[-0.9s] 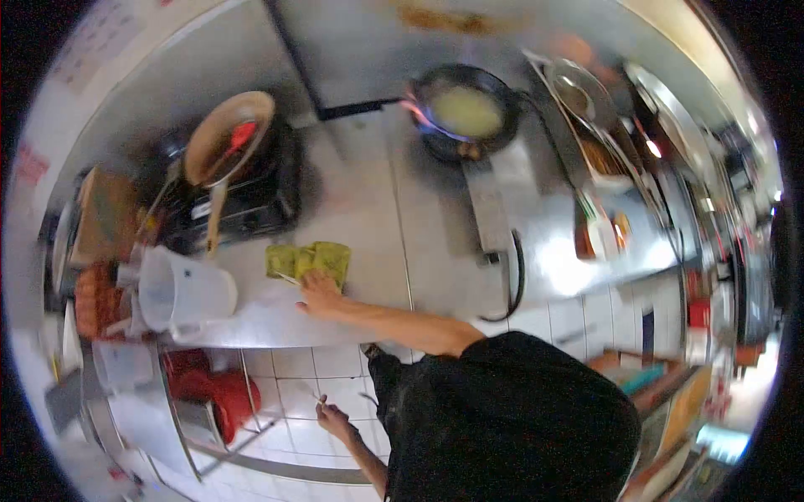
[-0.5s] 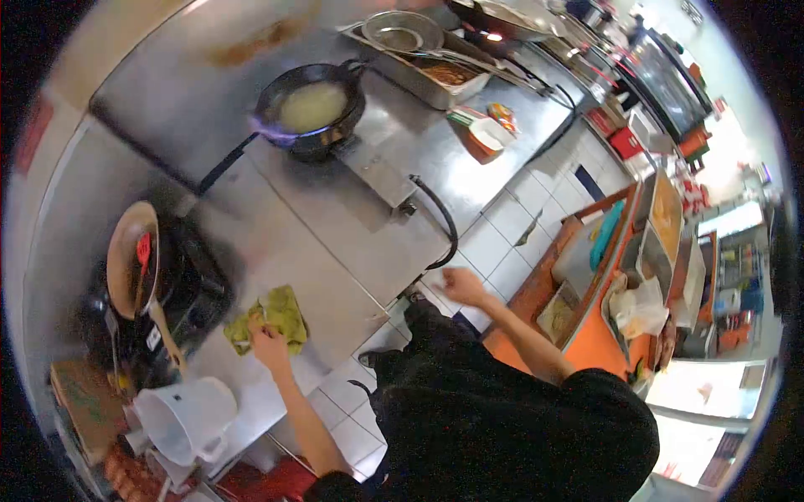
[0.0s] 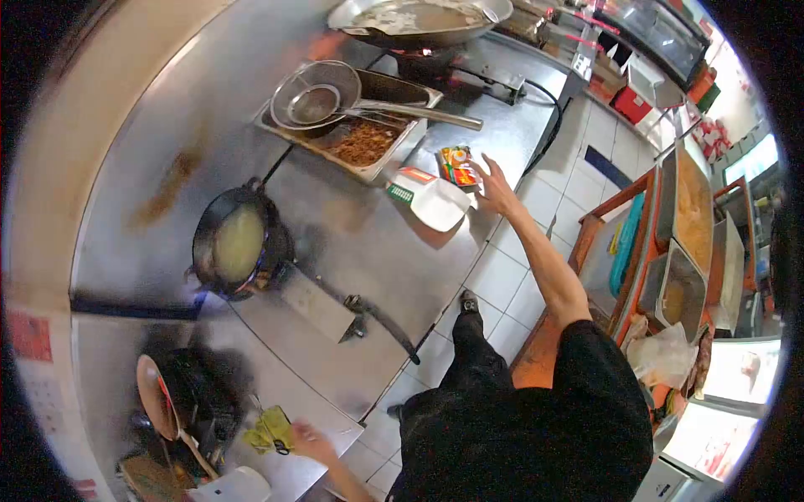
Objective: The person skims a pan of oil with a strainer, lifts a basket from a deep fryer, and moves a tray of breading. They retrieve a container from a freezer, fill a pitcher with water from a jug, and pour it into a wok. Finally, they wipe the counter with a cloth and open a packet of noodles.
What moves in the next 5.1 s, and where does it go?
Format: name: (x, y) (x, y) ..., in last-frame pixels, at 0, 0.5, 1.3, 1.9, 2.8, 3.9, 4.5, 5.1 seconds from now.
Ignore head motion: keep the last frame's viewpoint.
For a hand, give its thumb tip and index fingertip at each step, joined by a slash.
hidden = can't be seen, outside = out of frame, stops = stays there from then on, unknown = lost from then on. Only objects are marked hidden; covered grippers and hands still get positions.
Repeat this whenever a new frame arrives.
instant noodle packet: (457, 167) (489, 162) (410, 277) (426, 263) (440, 283) (442, 283) (408, 291) (416, 254)
yellow dried noodle block: hidden hidden hidden hidden hidden hidden (413, 284) (411, 253)
left hand: (301, 422)/(298, 416) (495, 143)/(488, 130) (400, 285)/(393, 286) (436, 244)/(431, 249) (430, 274)/(424, 274) (435, 304)/(428, 299) (376, 311)/(375, 311) (351, 328)/(356, 334)
right hand: (478, 188)/(469, 160) (507, 149)/(508, 150) (410, 282)/(401, 274) (449, 249)/(437, 245) (440, 268)/(437, 263) (443, 296)/(438, 286) (414, 260)/(416, 261) (422, 241)/(415, 245)

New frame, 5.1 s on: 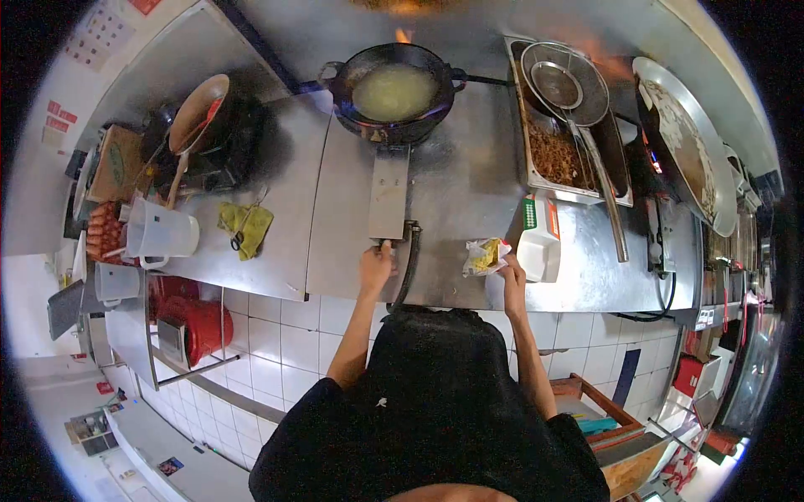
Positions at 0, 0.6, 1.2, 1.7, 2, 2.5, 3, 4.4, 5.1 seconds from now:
instant noodle packet: (485, 257) (489, 258) (486, 239) (427, 60) (404, 57) (487, 128) (506, 275) (579, 240) (579, 240)
yellow dried noodle block: (485, 255) (488, 257) (488, 239) (418, 39) (369, 28) (393, 89) (393, 89) (393, 89) hidden
left hand: (389, 241)/(386, 248) (443, 250)/(435, 239) (498, 246)/(485, 238) (419, 31)/(407, 35) (347, 18)/(352, 27) (351, 30)/(346, 22) (382, 247)/(397, 250) (478, 387)/(496, 379) (532, 349)/(526, 335)
right hand: (503, 263)/(496, 258) (510, 265)/(505, 262) (497, 258)/(499, 253) (442, 46)/(443, 47) (426, 37)/(428, 42) (520, 138)/(521, 128) (530, 287)/(529, 283) (451, 374)/(451, 381) (575, 416)/(567, 416)

